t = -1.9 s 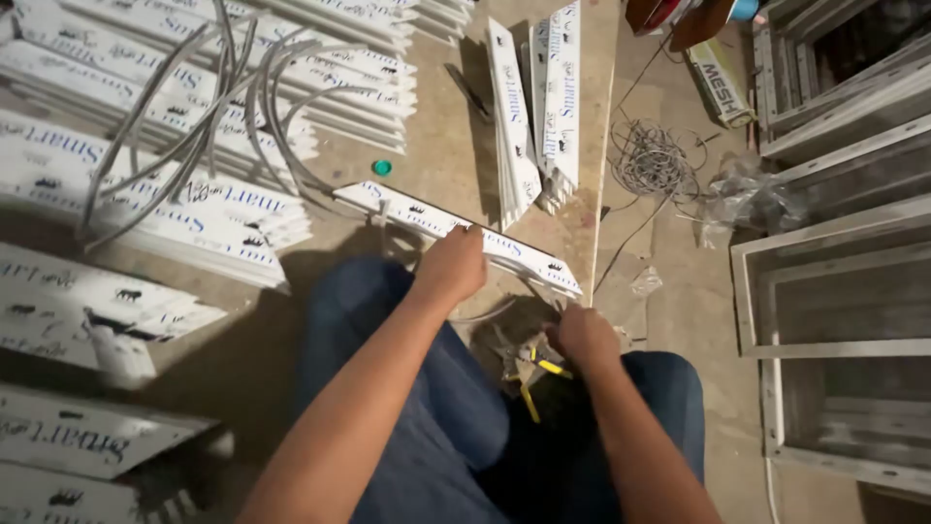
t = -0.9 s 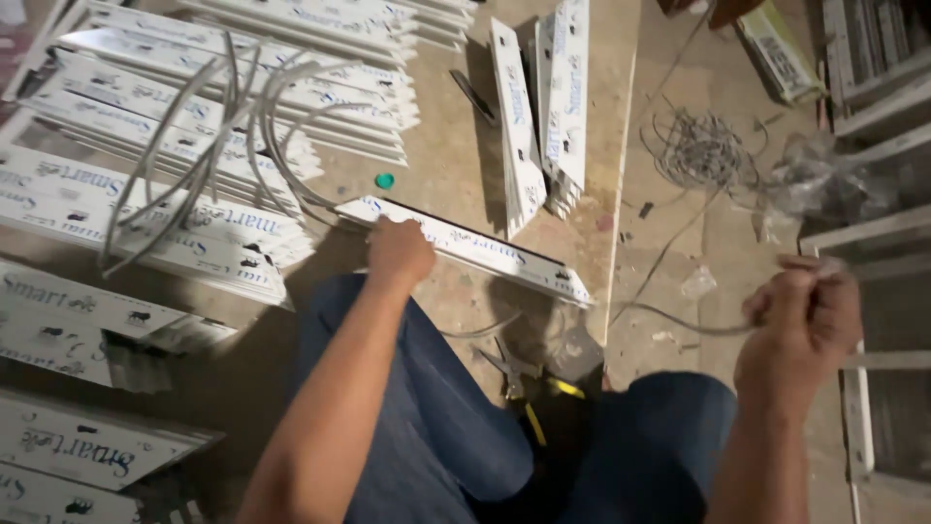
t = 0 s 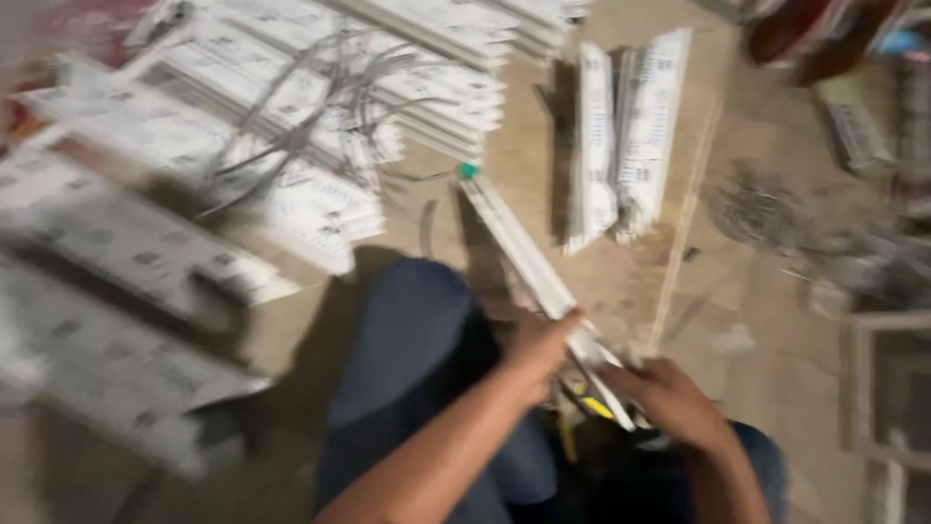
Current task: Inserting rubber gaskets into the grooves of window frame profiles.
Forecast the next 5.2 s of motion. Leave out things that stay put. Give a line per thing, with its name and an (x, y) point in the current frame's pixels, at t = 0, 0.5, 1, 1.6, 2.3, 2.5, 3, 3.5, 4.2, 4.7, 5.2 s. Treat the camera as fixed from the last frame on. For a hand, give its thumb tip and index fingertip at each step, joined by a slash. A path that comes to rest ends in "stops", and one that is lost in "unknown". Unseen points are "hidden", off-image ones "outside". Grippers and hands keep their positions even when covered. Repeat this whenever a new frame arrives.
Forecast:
white mitred uPVC window profile: (545, 291) (535, 291) (530, 289) (547, 294) (547, 298) (544, 294) (536, 297) (517, 293) (569, 299) (637, 296) (619, 304)
grey gasket strip: (685, 394) (650, 408) (651, 445) (616, 424) (615, 430) (609, 431) (608, 433) (587, 465) (561, 505) (578, 456) (577, 315)
left hand: (579, 311)/(558, 304) (562, 304)/(581, 313) (546, 297)/(577, 319) (553, 304)/(588, 326) (550, 309)/(592, 327) (549, 310)/(591, 326) (549, 313)/(587, 332) (517, 323)/(593, 344) (564, 350)/(589, 375) (604, 333)/(584, 339) (579, 178)/(566, 192)
right hand: (608, 372)/(613, 385) (689, 391)/(679, 395) (643, 440)/(632, 433) (621, 434)/(618, 425) (598, 435)/(623, 409) (594, 428)/(620, 431) (596, 437)/(619, 417) (526, 413)/(565, 396) (575, 325)/(569, 329) (621, 318)/(611, 292) (620, 328)/(593, 304)

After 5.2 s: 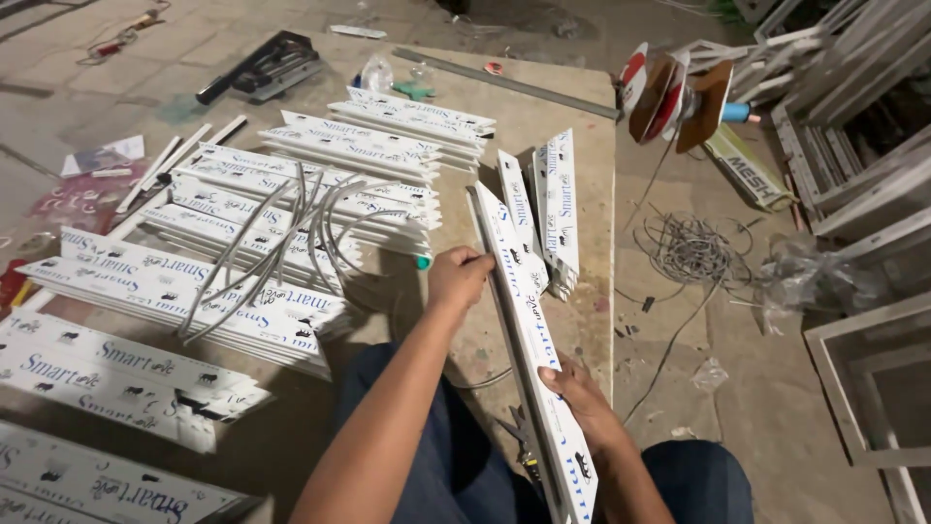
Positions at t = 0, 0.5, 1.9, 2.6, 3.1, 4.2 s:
white mitred uPVC window profile: (535, 349) (523, 341) (524, 366) (514, 378) stops
left hand: (491, 257)/(485, 270) (494, 272)/(490, 290) (447, 286)/(453, 297) (440, 294)/(445, 300) (432, 289)/(437, 291) (438, 292)/(446, 297)
right hand: (542, 369)/(525, 356) (542, 369)/(527, 352) (538, 380)/(526, 368) (524, 391)/(513, 372) stops

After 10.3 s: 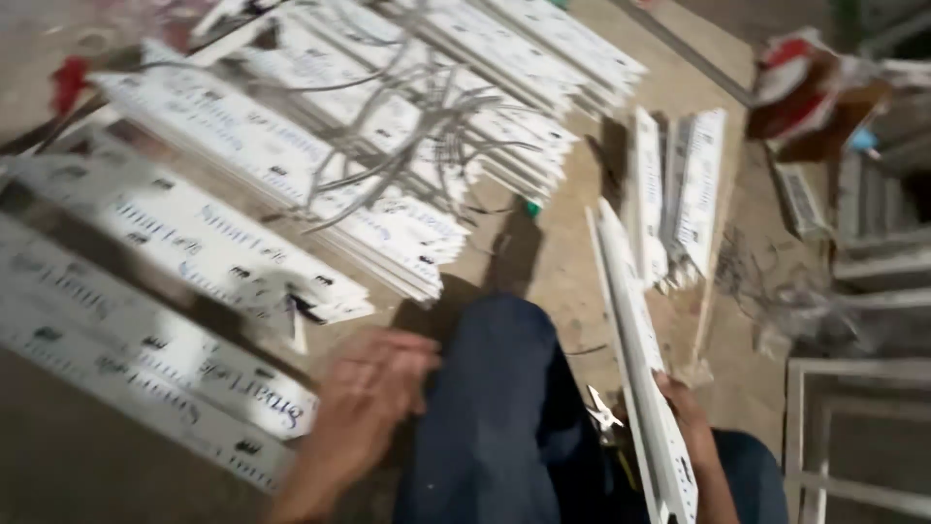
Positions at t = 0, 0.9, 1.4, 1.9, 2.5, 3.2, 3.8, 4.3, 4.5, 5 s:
white mitred uPVC window profile: (640, 364) (654, 416) (662, 413) (673, 421) (610, 390) (614, 385) (630, 349) (571, 312) (580, 318) (582, 319)
grey gasket strip: (586, 351) (586, 351) (586, 351) (586, 351) (586, 351) (685, 384) (821, 453) outside outside outside
left hand: (403, 364)/(411, 354) (632, 395)/(622, 398) (645, 389)/(640, 398) (666, 394)/(662, 397) (582, 313)/(616, 336) (597, 312)/(616, 329) (626, 302)/(611, 302) (563, 280)/(543, 261) (571, 286)/(544, 259) (574, 286)/(546, 260)
right hand: (661, 378)/(632, 396) (668, 442)/(644, 416) (680, 443)/(660, 413) (687, 447)/(663, 420) (650, 403)/(647, 378) (676, 387)/(665, 373) outside (757, 475)/(749, 465) (747, 477)/(748, 471) (760, 480)/(762, 475)

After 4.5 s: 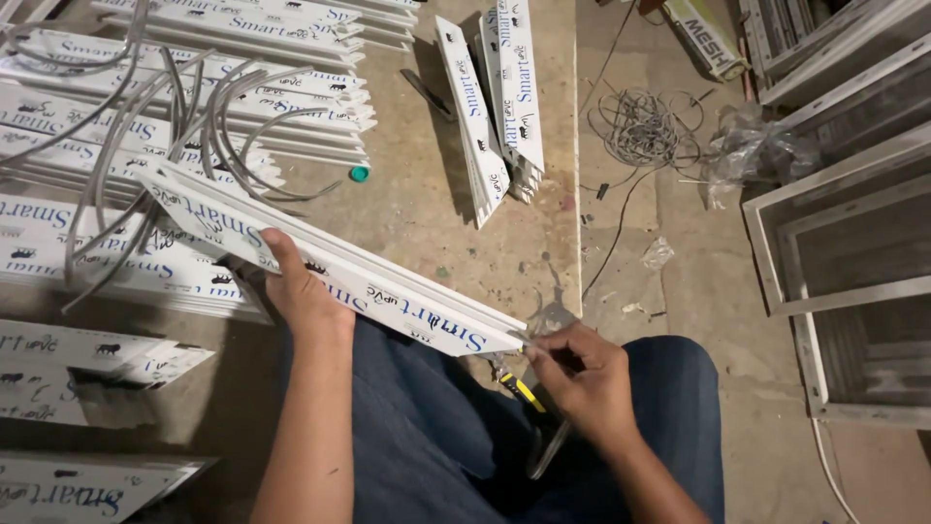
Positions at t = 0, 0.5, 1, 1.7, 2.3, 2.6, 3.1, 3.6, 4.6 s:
white mitred uPVC window profile: (335, 265) (338, 265) (338, 266) (338, 267) (337, 266) (339, 266) (340, 271) (365, 276) (377, 300)
grey gasket strip: (556, 440) (560, 438) (560, 440) (558, 440) (556, 446) (574, 462) (542, 435) (537, 424) (479, 404)
left hand: (273, 239)/(283, 218) (273, 238)/(288, 218) (272, 238)/(289, 223) (273, 238)/(292, 225) (280, 239)/(291, 220) (287, 236)/(296, 222) (295, 233)/(297, 219) (312, 229)/(322, 222) (323, 236)/(334, 227)
right hand: (535, 353)/(539, 346) (540, 352)/(543, 346) (539, 351)/(542, 345) (538, 351)/(541, 343) (530, 357)/(534, 337) (532, 359)/(525, 345) (490, 361)/(486, 350) (456, 344)/(476, 354) (412, 324)/(405, 301)

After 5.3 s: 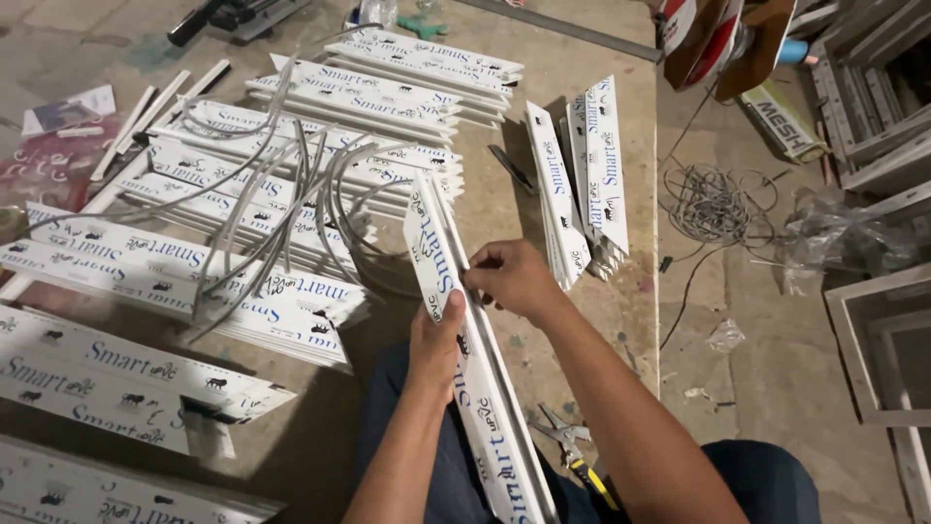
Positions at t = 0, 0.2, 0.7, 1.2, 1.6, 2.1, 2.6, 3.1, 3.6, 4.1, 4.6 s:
white mitred uPVC window profile: (473, 349) (473, 352) (477, 345) (472, 334) (467, 342) (465, 345) (500, 318) (561, 333) (557, 315) (493, 289) (493, 289)
grey gasket strip: (512, 415) (509, 405) (517, 402) (509, 396) (505, 401) hidden hidden hidden hidden hidden hidden
white mitred uPVC window profile: (605, 163) (605, 163) (605, 163) (605, 163) (605, 163) (605, 163) (605, 163) (605, 163) (609, 142) (560, 275) (504, 284)
left hand: (455, 296)/(461, 289) (453, 297)/(456, 288) (460, 298)/(461, 287) (444, 289)/(456, 285) (432, 287)/(458, 297) (426, 287)/(445, 285) (498, 300)/(476, 285) (568, 340)/(539, 332) (558, 334)/(545, 332) (539, 300)/(544, 292) (542, 320)/(556, 315)
right hand: (468, 279)/(472, 279) (464, 265)/(470, 274) (465, 253)/(476, 269) (510, 392)/(510, 382) (507, 394)/(517, 386) (491, 431)/(518, 373) (529, 400)/(538, 358) (614, 370)/(602, 342) (591, 214)/(637, 198) (640, 337)/(625, 341) (431, 316)/(423, 300)

